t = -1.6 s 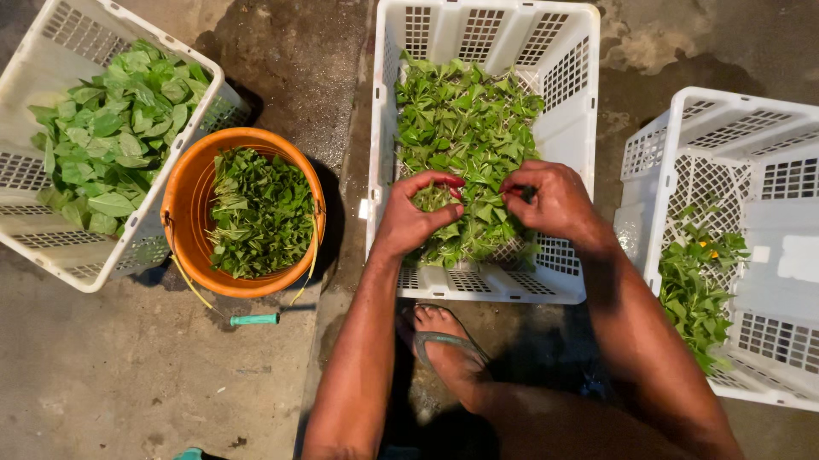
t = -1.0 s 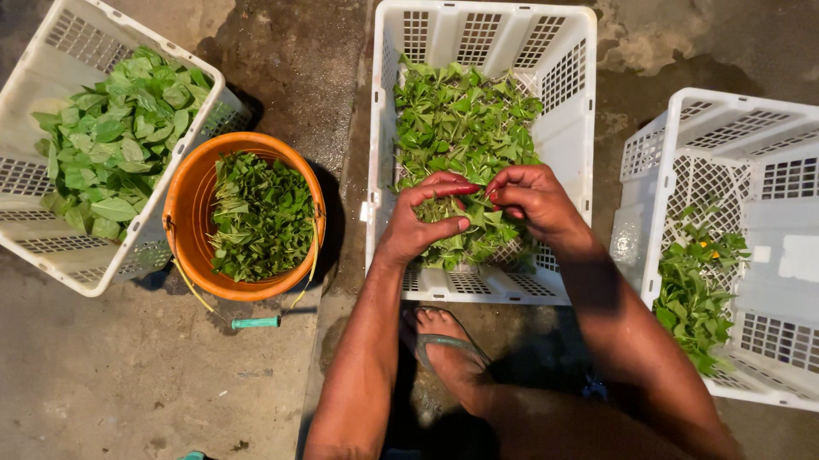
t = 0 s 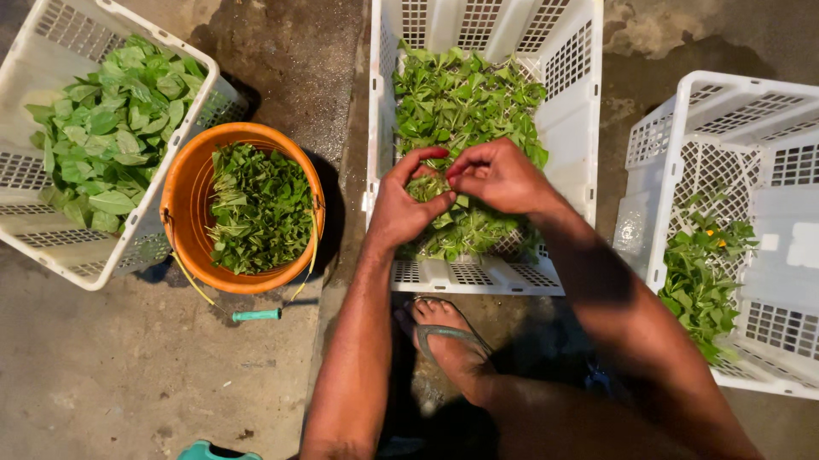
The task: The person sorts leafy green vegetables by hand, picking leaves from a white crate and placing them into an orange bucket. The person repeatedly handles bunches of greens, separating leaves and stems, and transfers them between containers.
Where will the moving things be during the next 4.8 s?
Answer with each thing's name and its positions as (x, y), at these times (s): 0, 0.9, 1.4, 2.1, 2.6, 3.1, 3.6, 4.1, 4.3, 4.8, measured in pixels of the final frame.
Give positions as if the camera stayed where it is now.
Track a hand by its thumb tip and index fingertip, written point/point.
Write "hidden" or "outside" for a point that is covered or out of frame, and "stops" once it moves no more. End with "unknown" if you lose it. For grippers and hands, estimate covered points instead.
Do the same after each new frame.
bunch of leafy green sprigs: (435, 194) (414, 183) (417, 183) (430, 194) (436, 189) (384, 167) (409, 188) (403, 182) (384, 177) (396, 183)
left hand: (452, 198)/(445, 156) (429, 177)/(418, 149) (428, 178)/(418, 151) (447, 200)/(445, 164) (456, 194)/(448, 136) (390, 152)/(365, 115) (428, 185)/(416, 139) (411, 172)/(407, 153) (385, 158)/(379, 142) (405, 166)/(398, 157)
right hand: (455, 185)/(451, 180) (465, 212)/(467, 207) (464, 215)/(463, 208) (513, 190)/(510, 182) (458, 180)/(449, 168) (456, 200)/(437, 182) (468, 176)/(471, 167) (442, 174)/(432, 159) (447, 212)/(432, 182) (481, 182)/(482, 170)

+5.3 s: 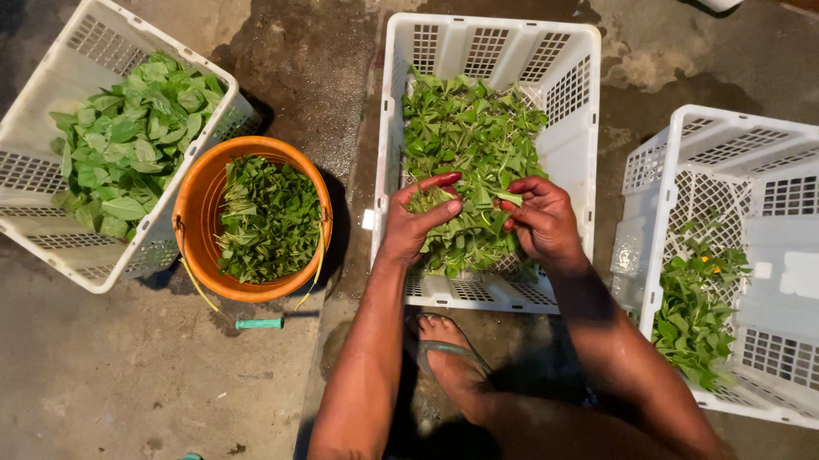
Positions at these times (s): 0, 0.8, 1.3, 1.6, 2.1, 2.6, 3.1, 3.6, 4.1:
bunch of leafy green sprigs: (442, 211) (441, 207) (431, 212) (425, 243) (432, 246) (426, 246) (426, 245) (422, 248) (411, 240)
left hand: (459, 206)/(456, 175) (447, 186)/(446, 173) (435, 199)/(437, 190) (407, 235)/(418, 225) (414, 249)/(422, 238) (406, 240)/(415, 233) (410, 240)/(420, 231) (404, 247)/(412, 237) (399, 230)/(405, 218)
right hand: (510, 204)/(511, 188) (492, 224)/(511, 173) (531, 202)/(532, 194) (520, 209)/(518, 200) (479, 220)/(468, 208) (468, 219)/(457, 194) (469, 216)/(465, 208) (473, 227)/(469, 223) (515, 196)/(509, 189)

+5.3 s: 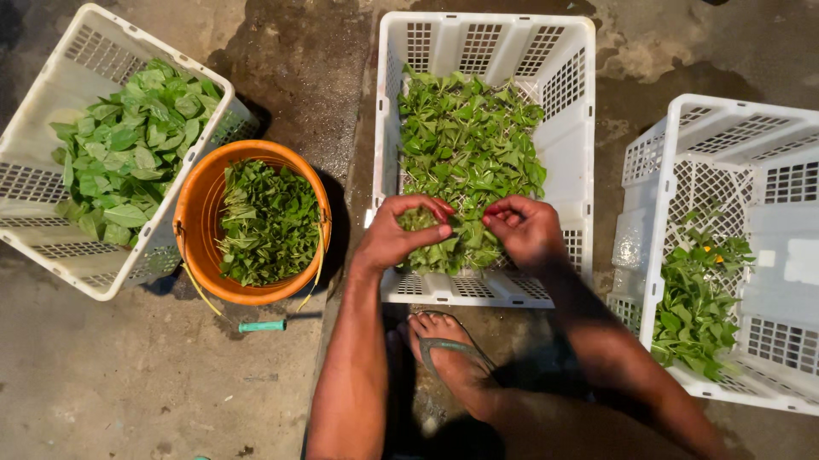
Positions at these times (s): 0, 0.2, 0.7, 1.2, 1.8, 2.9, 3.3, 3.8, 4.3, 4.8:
bunch of leafy green sprigs: (435, 236) (455, 240) (456, 238) (437, 233) (423, 235) (402, 227) (403, 228) (398, 222) (383, 216) (381, 213)
left hand: (450, 233)/(445, 223) (472, 241)/(466, 231) (469, 242)/(460, 203) (454, 237)/(452, 208) (439, 233)/(436, 220) (405, 209)/(401, 197) (408, 209)/(404, 197) (402, 202)/(396, 189) (380, 197)/(376, 184) (380, 195)/(376, 182)
right hand: (482, 218)/(482, 213) (480, 232)/(475, 226) (471, 225)/(467, 220) (465, 209)/(458, 206) (452, 231)/(446, 227) (517, 172)/(513, 131) (460, 203)/(430, 179) (522, 236)/(503, 192) (442, 234)/(410, 179) (488, 183)/(489, 165)

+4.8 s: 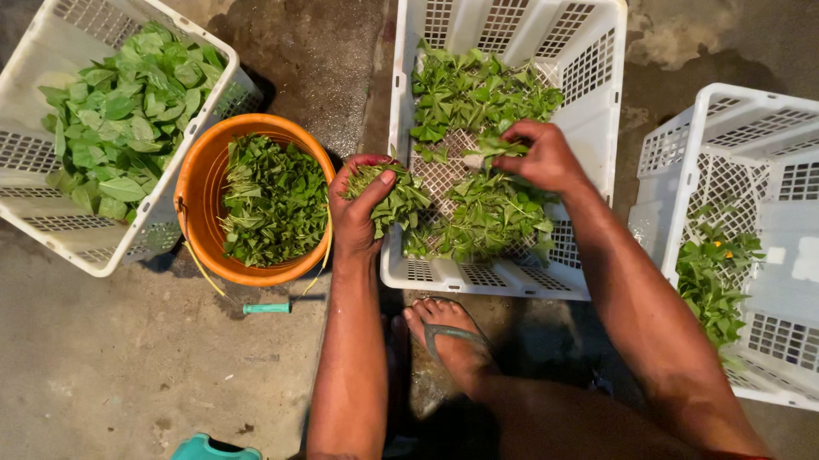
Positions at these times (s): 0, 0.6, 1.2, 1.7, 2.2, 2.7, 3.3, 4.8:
bunch of leafy green sprigs: (389, 194) (416, 200) (478, 224) (483, 229) (473, 225) (464, 218) (453, 224) (462, 225)
left hand: (389, 175)/(384, 161) (422, 180)/(414, 167) (483, 236)/(483, 217) (489, 240)/(486, 220) (477, 239)/(473, 205) (479, 225)/(471, 198) (466, 220)/(461, 203) (472, 224)/(463, 202)
right hand: (497, 166)/(499, 147) (526, 233)/(531, 215) (552, 197)/(553, 191) (506, 202)/(501, 195) (508, 154)/(488, 141) (495, 183)/(494, 173) (483, 214)/(476, 205) (560, 160)/(552, 137)

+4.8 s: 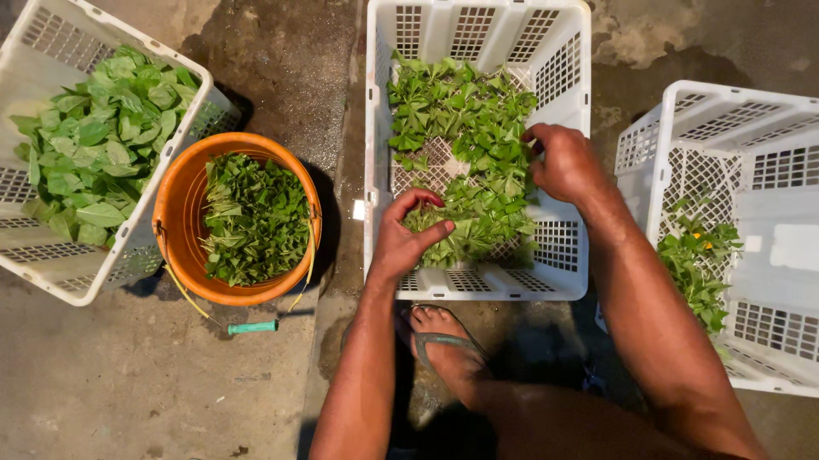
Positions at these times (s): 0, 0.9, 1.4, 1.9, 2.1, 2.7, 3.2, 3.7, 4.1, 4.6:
bunch of leafy green sprigs: (442, 227) (464, 226) (466, 235) (459, 227) (458, 227) (452, 221) (438, 230) (449, 235) stops
left hand: (451, 226)/(441, 205) (472, 232)/(466, 211) (474, 238)/(469, 216) (463, 234)/(453, 210) (464, 234)/(455, 208) (461, 226)/(455, 178) (446, 234)/(444, 179) (459, 246)/(467, 206) (452, 233)/(448, 215) (464, 241)/(459, 220)
right hand: (534, 160)/(524, 138) (515, 171)/(523, 166) (473, 209)/(480, 204) (517, 170)/(508, 150) (523, 175)/(504, 152) (506, 193)/(503, 189) (524, 186)/(516, 177) (496, 204)/(490, 197) (497, 204)/(493, 199) (475, 221)/(473, 212)

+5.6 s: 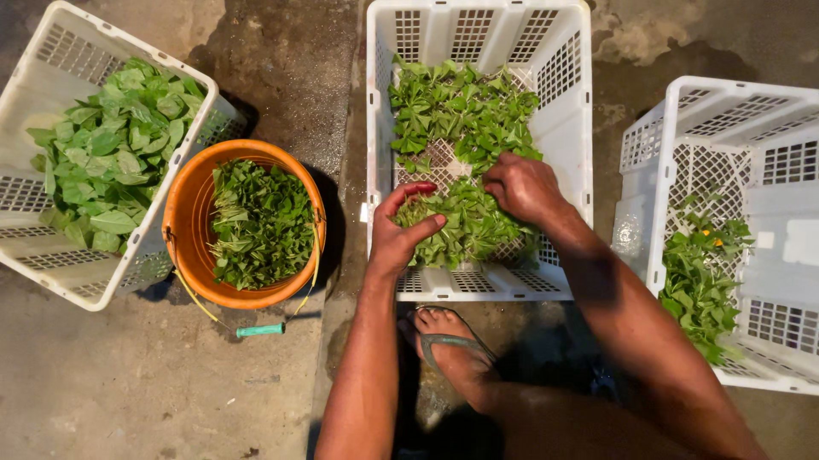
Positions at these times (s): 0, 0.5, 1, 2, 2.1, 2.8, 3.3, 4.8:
bunch of leafy green sprigs: (438, 222) (454, 231) (441, 227) (438, 224) (442, 228) (453, 227) (467, 226) (418, 219)
left hand: (442, 219)/(434, 187) (462, 242)/(463, 186) (446, 230)/(443, 213) (443, 229)/(441, 208) (448, 235)/(448, 215) (463, 233)/(457, 212) (468, 235)/(479, 178) (417, 205)/(408, 188)
right hand: (487, 190)/(486, 179) (490, 207)/(490, 204) (511, 174)/(506, 161) (507, 181)/(508, 175) (511, 183)/(510, 175) (506, 181)/(505, 174) (509, 189)/(503, 184) (463, 218)/(464, 206)

